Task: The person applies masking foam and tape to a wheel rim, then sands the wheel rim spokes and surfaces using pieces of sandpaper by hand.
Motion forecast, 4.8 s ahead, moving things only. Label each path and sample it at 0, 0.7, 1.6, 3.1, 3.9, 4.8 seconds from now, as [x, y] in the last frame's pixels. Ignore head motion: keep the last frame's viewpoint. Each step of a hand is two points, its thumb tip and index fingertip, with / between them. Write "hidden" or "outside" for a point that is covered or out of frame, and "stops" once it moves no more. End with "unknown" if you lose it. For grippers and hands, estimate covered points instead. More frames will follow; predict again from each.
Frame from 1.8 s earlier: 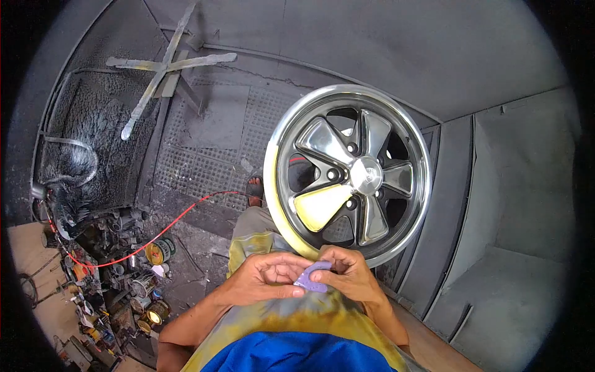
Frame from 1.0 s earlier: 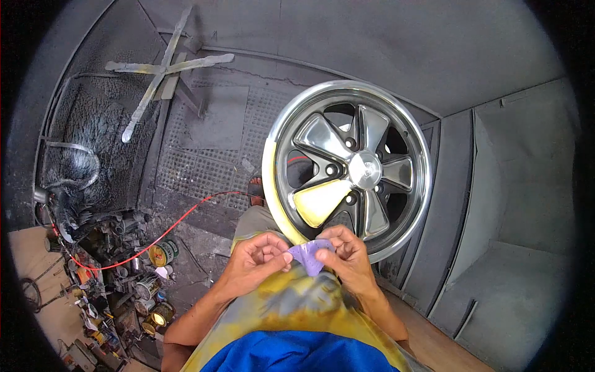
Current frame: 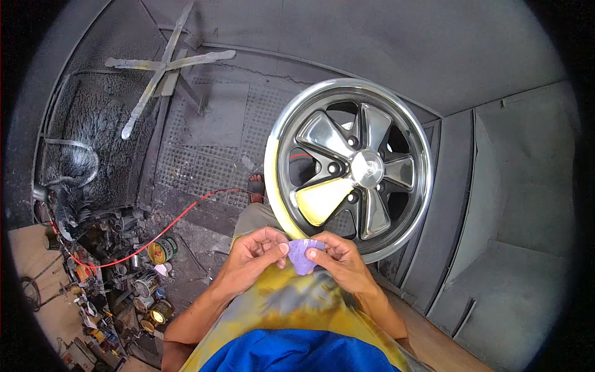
purple sandpaper piece: [302, 255] [304, 250] [310, 255] [313, 251] hidden [329, 221]
left hand: [286, 248]/[287, 246] [290, 249]/[288, 236] [285, 242]/[296, 246] [303, 258]/[309, 245] [279, 177]/[270, 162] [283, 196]/[269, 177]
right hand: [306, 254]/[298, 248] [316, 254]/[312, 244] [313, 252]/[312, 241] [314, 260]/[315, 257] [302, 219]/[303, 210] [334, 210]/[333, 208]

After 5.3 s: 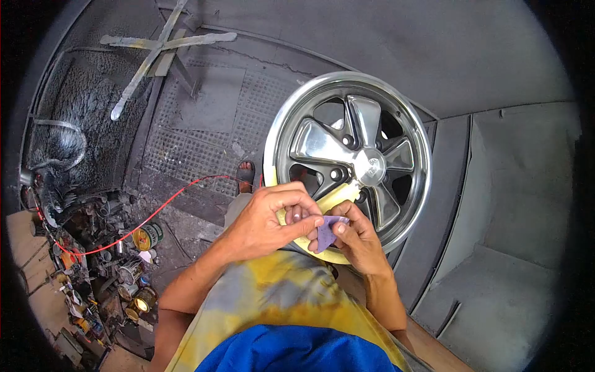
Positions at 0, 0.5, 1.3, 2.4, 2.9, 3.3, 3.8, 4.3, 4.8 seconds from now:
purple sandpaper piece: [328, 231] [344, 214] [338, 234] [314, 230] [309, 220] stops
left hand: [318, 224]/[317, 217] [326, 206]/[323, 200] [329, 225]/[328, 212] [307, 187]/[308, 183] [305, 187]/[300, 188] [305, 191]/[297, 192] stops
right hand: [334, 221]/[328, 222] [331, 221]/[350, 200] [330, 241]/[334, 236] [319, 245]/[314, 231] [320, 244]/[313, 227] [320, 244]/[313, 227] [319, 243]/[312, 226] stops

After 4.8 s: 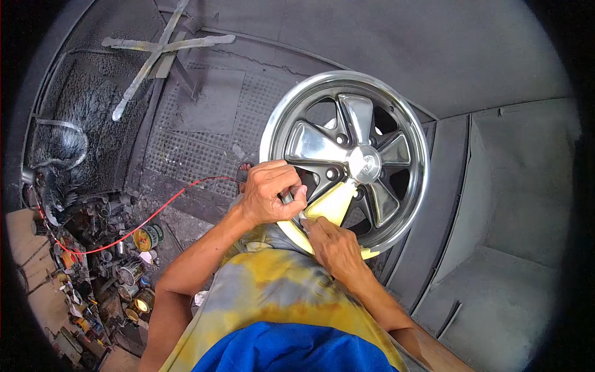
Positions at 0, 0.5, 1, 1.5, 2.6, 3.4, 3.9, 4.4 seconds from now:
right hand: [312, 236]/[307, 221] [315, 240]/[310, 225] [313, 240]/[309, 228] [314, 237]/[310, 224] [324, 246]/[319, 230] [317, 241]/[315, 230] [316, 239]/[313, 230] [312, 237]/[310, 225]

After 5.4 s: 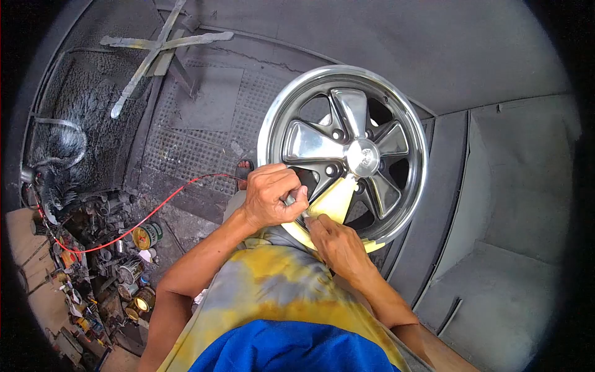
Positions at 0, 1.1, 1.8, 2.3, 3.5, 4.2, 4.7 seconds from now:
purple sandpaper piece: [306, 216] [307, 218] [310, 220] [308, 220] [402, 213] [426, 196] [401, 256]
left hand: [300, 189]/[287, 196] [301, 190]/[286, 195] [303, 189]/[288, 197] [304, 192]/[291, 197] [338, 272]/[353, 231] [354, 265]/[375, 228] [359, 248]/[388, 221]
right hand: [316, 236]/[313, 223] [317, 239]/[313, 223] [321, 239]/[317, 225] [315, 236]/[311, 225] [398, 200]/[406, 201] [425, 183]/[428, 188] [403, 246]/[405, 251]

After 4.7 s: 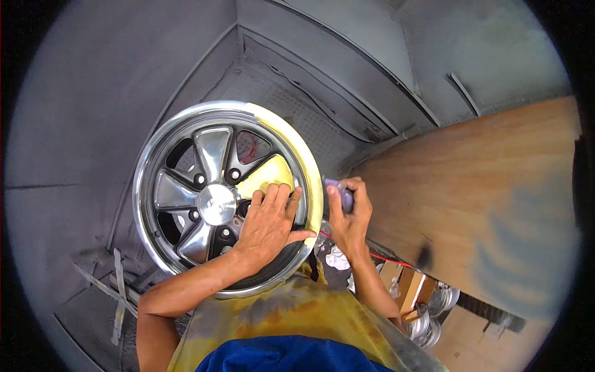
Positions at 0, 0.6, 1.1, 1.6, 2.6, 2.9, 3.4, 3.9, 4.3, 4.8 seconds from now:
purple sandpaper piece: [341, 195] [298, 192] [297, 186] [298, 190] [316, 193] [292, 166] stops
left hand: [310, 236]/[296, 190] [271, 202]/[270, 159] [269, 196]/[264, 154] [269, 197]/[265, 155] [270, 189]/[260, 140] [268, 183]/[251, 134] stops
right hand: [330, 188]/[338, 187] [301, 213]/[297, 191] [301, 205]/[297, 184] [300, 204]/[296, 186] [311, 184]/[316, 178] [293, 181]/[294, 162] [293, 176]/[293, 159] stops

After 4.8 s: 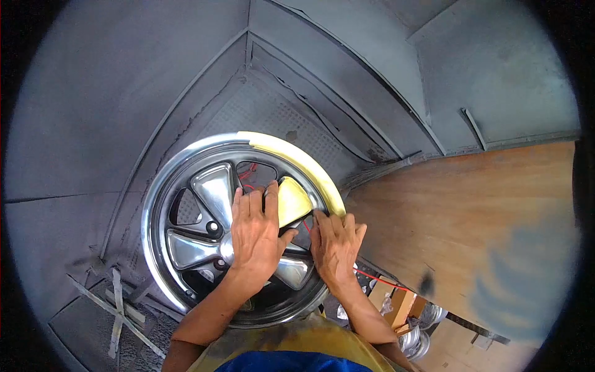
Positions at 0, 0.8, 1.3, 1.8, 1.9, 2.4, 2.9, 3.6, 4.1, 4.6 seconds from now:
purple sandpaper piece: [314, 215] [315, 216] [316, 215] [316, 214] [316, 217] [348, 240] [336, 239] [324, 218] [322, 214] [322, 211]
left hand: [291, 233]/[274, 182] [291, 234]/[275, 183] [292, 234]/[276, 183] [293, 233]/[276, 183] [292, 235]/[276, 184] [302, 234]/[295, 190] [305, 234]/[313, 197] [300, 224]/[310, 193] [301, 223]/[308, 189] [296, 221]/[308, 188]
right hand: [317, 225]/[318, 212] [316, 224]/[319, 213] [316, 223]/[320, 210] [316, 223]/[319, 211] [315, 225]/[318, 213] [339, 229]/[348, 231] [327, 231]/[335, 227] [320, 211]/[324, 207] [323, 206]/[324, 206] [319, 202]/[322, 204]

